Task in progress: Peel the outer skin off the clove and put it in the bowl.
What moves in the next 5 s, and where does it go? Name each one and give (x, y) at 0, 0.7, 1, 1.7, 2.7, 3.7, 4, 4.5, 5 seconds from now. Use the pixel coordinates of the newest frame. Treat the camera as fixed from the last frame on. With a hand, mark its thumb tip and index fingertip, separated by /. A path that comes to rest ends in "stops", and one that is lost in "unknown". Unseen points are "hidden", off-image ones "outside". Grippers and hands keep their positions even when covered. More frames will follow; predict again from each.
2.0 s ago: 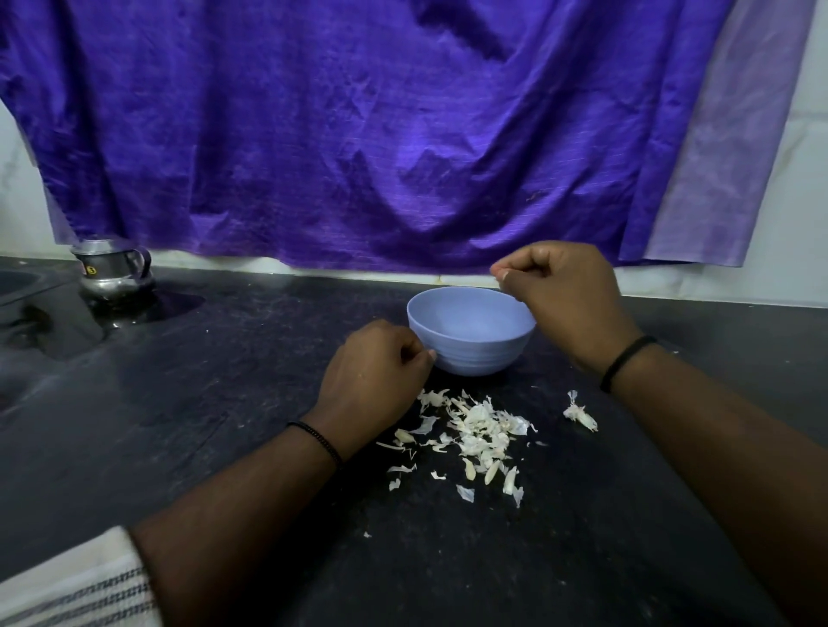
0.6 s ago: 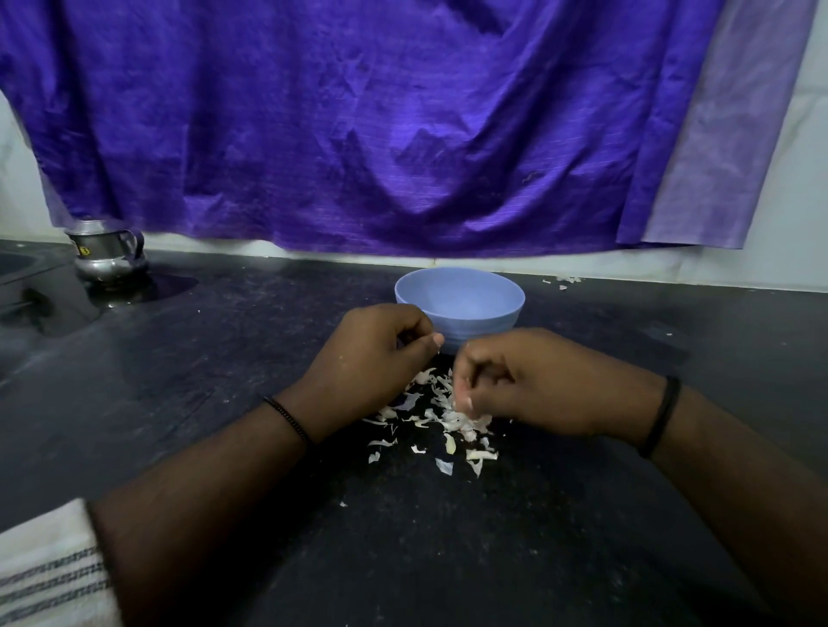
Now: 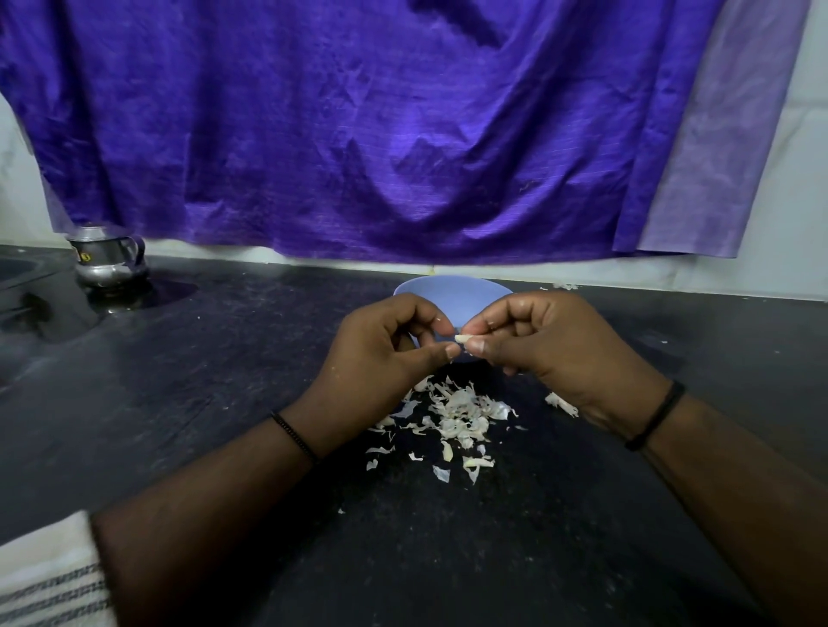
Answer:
small garlic clove: (463, 339) (448, 341) (443, 335) (445, 324) (447, 317) (449, 308) (457, 312) (453, 320) (458, 313)
left hand: (456, 350)/(448, 335) (448, 345)/(438, 343) (441, 338)/(431, 341) (447, 327)/(440, 327) (443, 319)/(439, 322) (435, 312)/(436, 316) (444, 307)/(450, 301) (446, 321)/(443, 334) (448, 318)/(449, 356)
right hand: (466, 350)/(467, 337) (447, 352)/(456, 343) (436, 342)/(450, 337) (442, 330)/(451, 322) (453, 313)/(461, 319) (453, 315)/(459, 310) (462, 311)/(463, 302) (455, 318)/(462, 323) (462, 309)/(466, 318)

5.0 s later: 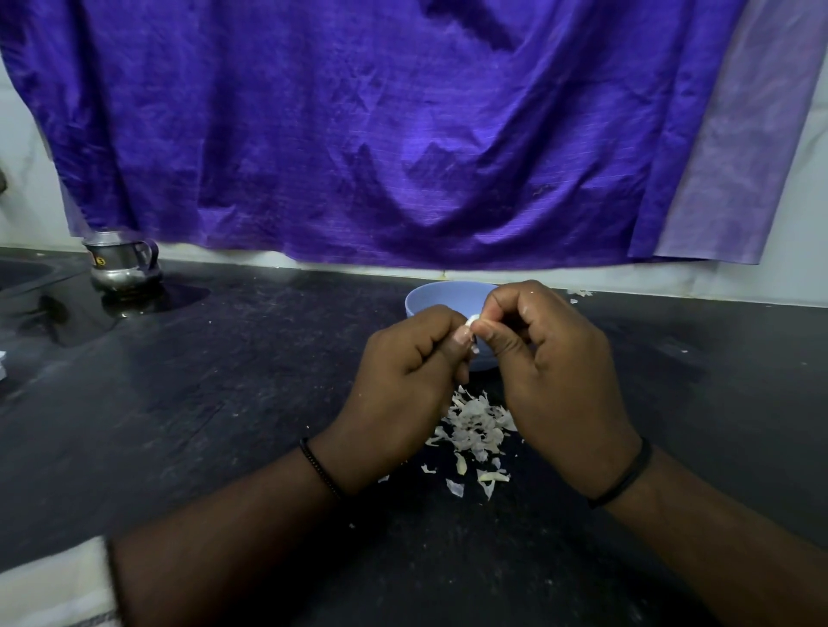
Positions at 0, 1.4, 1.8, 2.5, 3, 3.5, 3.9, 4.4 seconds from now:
left hand: (463, 326)/(464, 365) (455, 327)/(450, 357) (443, 340)/(453, 353) (461, 332)/(469, 363) (462, 330)/(457, 322) (466, 327)/(456, 319) (460, 321)/(454, 321) (456, 319)/(451, 316)
right hand: (478, 317)/(482, 327) (484, 322)/(476, 322) (481, 329)/(476, 330) (464, 331)/(473, 323) (469, 331)/(470, 322) (468, 339)/(464, 330) stops

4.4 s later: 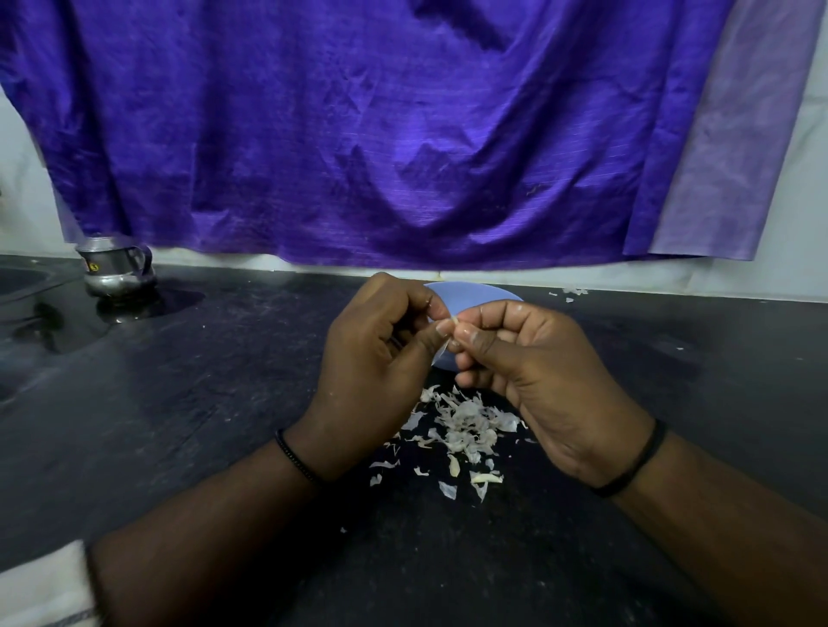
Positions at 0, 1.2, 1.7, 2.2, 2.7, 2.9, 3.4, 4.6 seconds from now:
small garlic clove: (454, 322) (475, 308) (478, 307) (464, 321) (465, 329) stops
left hand: (446, 320)/(440, 317) (453, 319)/(450, 322) (435, 307)/(445, 300) (452, 326)/(454, 332) (447, 328)/(454, 336) (443, 330)/(454, 339) (448, 333)/(451, 343) (447, 328)/(454, 335)
right hand: (456, 335)/(452, 329) (472, 313)/(469, 311) (480, 311)/(473, 301) (468, 325)/(464, 314) (466, 328)/(459, 320) (465, 332)/(458, 321) (466, 332)/(462, 319) (462, 339)/(467, 312)

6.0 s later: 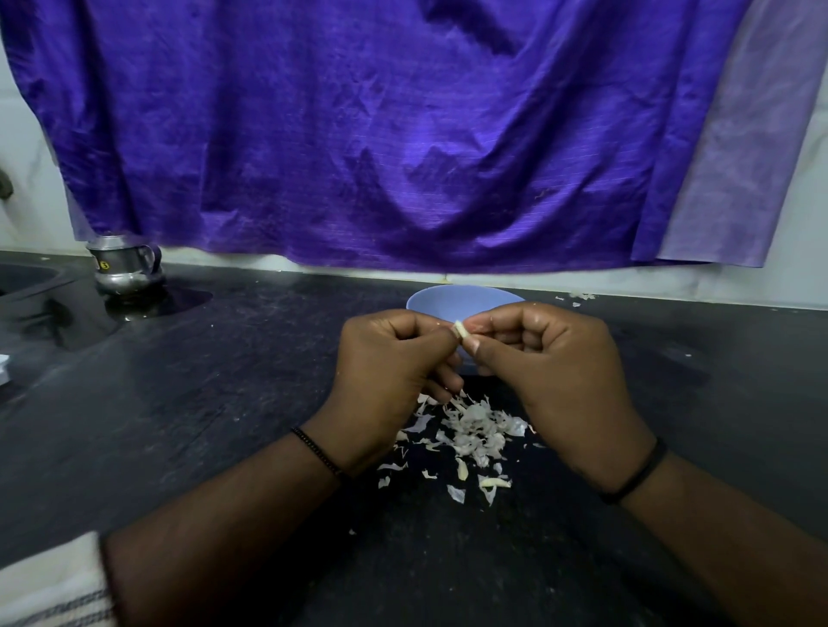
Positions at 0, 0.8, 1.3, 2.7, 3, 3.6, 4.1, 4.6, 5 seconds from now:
small garlic clove: (461, 331) (468, 332) (467, 332) (467, 346) (474, 341) (493, 338) (514, 292) (447, 329) hidden
left hand: (447, 333)/(455, 347) (451, 341)/(460, 347) (457, 338)/(468, 350) (464, 350)/(463, 363) (447, 335)/(450, 349) (442, 335)/(439, 354) (440, 358)/(432, 377) (455, 366)/(433, 382) (432, 399)/(454, 389)
right hand: (467, 339)/(468, 324) (478, 335)/(461, 334) (475, 336)/(470, 334) (468, 343)/(467, 350) (477, 337)/(470, 337) (490, 333)/(485, 331) (519, 283)/(517, 286) (481, 270)/(488, 287) (494, 390)/(488, 387)

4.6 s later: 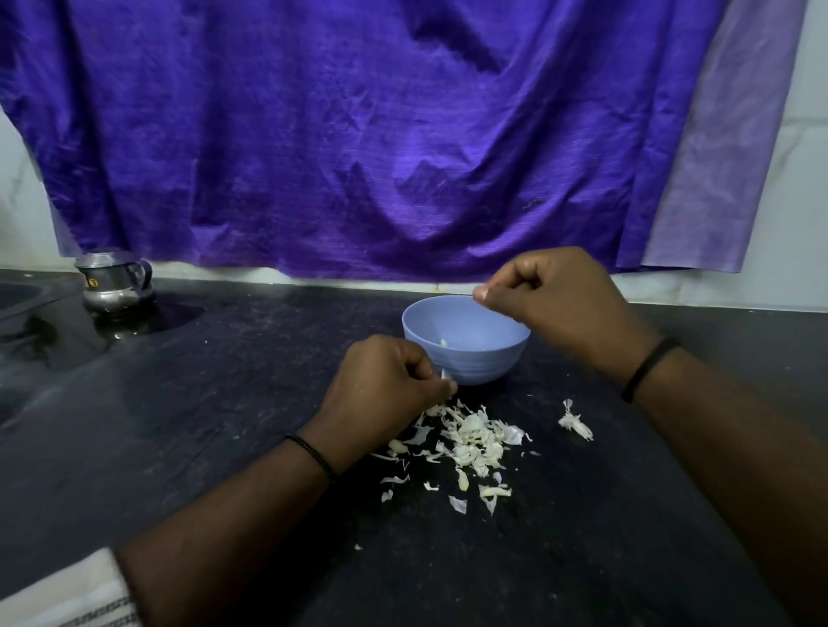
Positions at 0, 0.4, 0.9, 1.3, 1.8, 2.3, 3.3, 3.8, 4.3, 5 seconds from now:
small garlic clove: (494, 491) (494, 491) (494, 491) (494, 491) (489, 438) (478, 371) (471, 363) (469, 359) (470, 356) (467, 365)
left hand: (453, 379)/(432, 395) (430, 411)/(452, 401) (444, 389)/(428, 401) (440, 404)/(416, 405) (454, 381)/(444, 390) (467, 377)/(467, 372) (468, 373)/(470, 379) (472, 372)/(469, 371) (472, 372)/(464, 365) (460, 369)/(460, 375)
right hand: (476, 285)/(483, 301) (491, 401)/(485, 399) (477, 405)/(475, 407) (472, 456)/(480, 453) (490, 420)/(488, 426) (475, 380)/(483, 371) (466, 368)/(484, 373) (466, 368)/(476, 369) (482, 380)/(478, 348) (469, 364)/(470, 365)

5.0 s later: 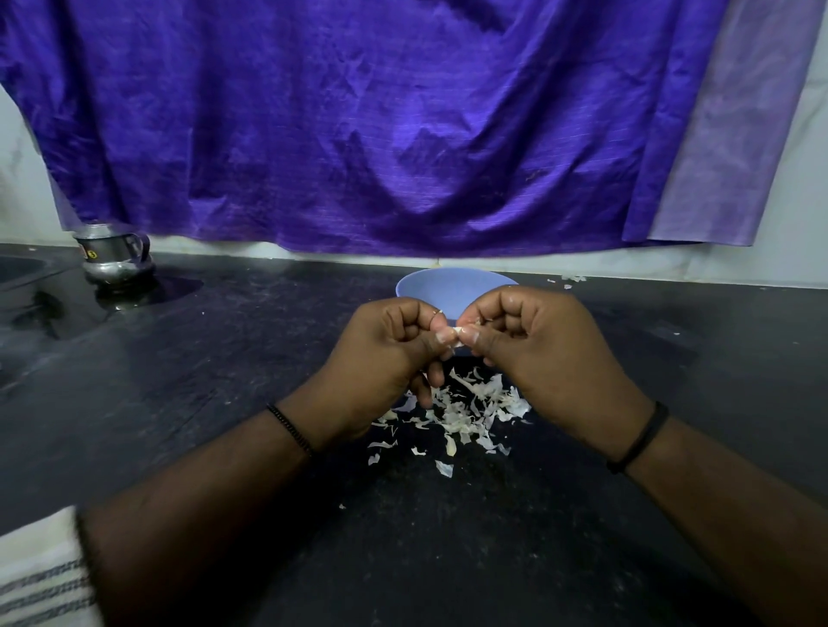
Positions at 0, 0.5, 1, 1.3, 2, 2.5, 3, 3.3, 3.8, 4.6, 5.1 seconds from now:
left hand: (450, 335)/(449, 340) (449, 327)/(444, 336) (439, 323)/(439, 330) (443, 332)/(449, 335) (456, 331)/(459, 327) (450, 329)/(454, 335) (449, 324)/(454, 338) (447, 326)/(457, 340) (452, 334)/(457, 347) (457, 326)/(469, 327) (451, 327)/(460, 328)
right hand: (459, 330)/(458, 330) (463, 326)/(463, 326) (452, 334)/(457, 328) (456, 331)/(450, 315) (469, 322)/(470, 316) (463, 326)/(458, 316) (464, 321)/(462, 314) (466, 323)/(462, 309) (457, 336)/(457, 326) (470, 324)/(471, 319) (458, 325)/(456, 321)

